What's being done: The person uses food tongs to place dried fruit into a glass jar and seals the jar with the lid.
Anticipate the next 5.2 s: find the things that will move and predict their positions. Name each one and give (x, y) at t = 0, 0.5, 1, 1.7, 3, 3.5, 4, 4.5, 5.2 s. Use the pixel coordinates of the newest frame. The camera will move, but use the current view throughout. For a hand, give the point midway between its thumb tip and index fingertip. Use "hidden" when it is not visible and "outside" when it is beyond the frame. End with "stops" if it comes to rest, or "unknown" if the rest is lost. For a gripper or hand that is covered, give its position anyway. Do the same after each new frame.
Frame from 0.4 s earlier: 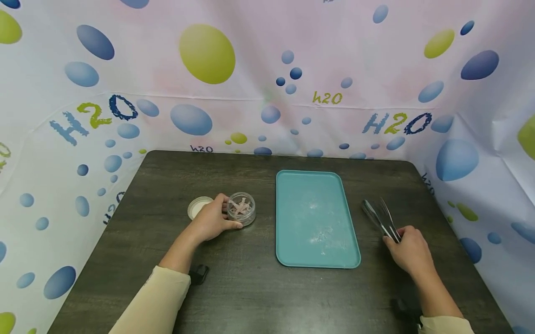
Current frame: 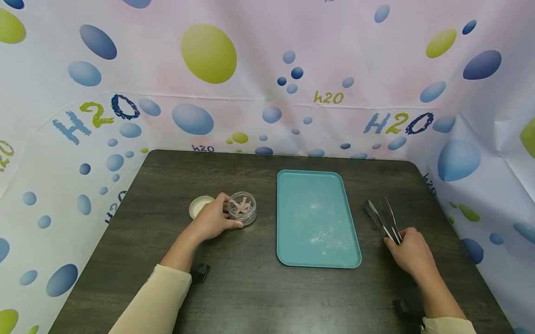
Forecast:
left hand: (237, 213) (237, 210) (237, 211) (238, 212) (238, 213) (238, 213) (238, 214) (237, 211) (217, 206)
right hand: (397, 239) (398, 232) (378, 217) (325, 202) (253, 206) (245, 208) stops

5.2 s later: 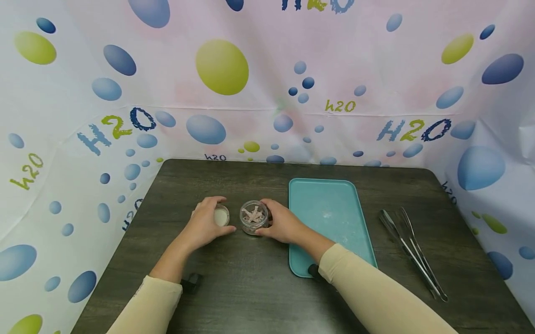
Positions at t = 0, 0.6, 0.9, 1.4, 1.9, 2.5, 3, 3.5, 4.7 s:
glass jar of dried fruit: (254, 217) (255, 218) (254, 218) (256, 217) (263, 213) (270, 213) (274, 218) (278, 223) (284, 230)
cream jar lid: (219, 216) (216, 218) (215, 217) (215, 218) (218, 217) (233, 217) (245, 215) (258, 218) (267, 226)
left hand: (229, 214) (214, 219) (215, 219) (214, 220) (217, 218) (230, 219) (244, 215) (257, 215) (268, 224)
right hand: (256, 216) (255, 218) (255, 218) (257, 217) (264, 213) (269, 213) (274, 218) (276, 222) (275, 228)

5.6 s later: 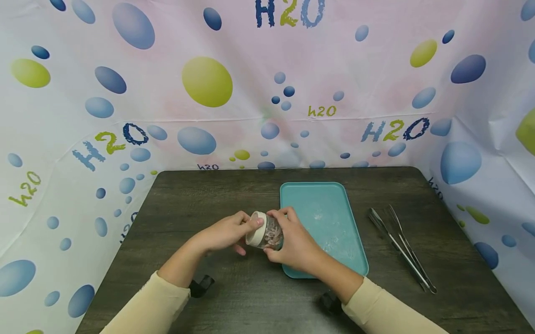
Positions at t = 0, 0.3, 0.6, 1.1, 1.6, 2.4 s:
glass jar of dried fruit: (273, 234) (272, 234) (273, 235) (274, 239) (272, 235) (263, 227)
cream jar lid: (256, 229) (257, 229) (256, 232) (257, 235) (257, 230) (256, 215)
left hand: (257, 225) (260, 227) (260, 231) (261, 236) (260, 224) (224, 217)
right hand: (264, 231) (264, 233) (265, 234) (266, 236) (264, 233) (261, 221)

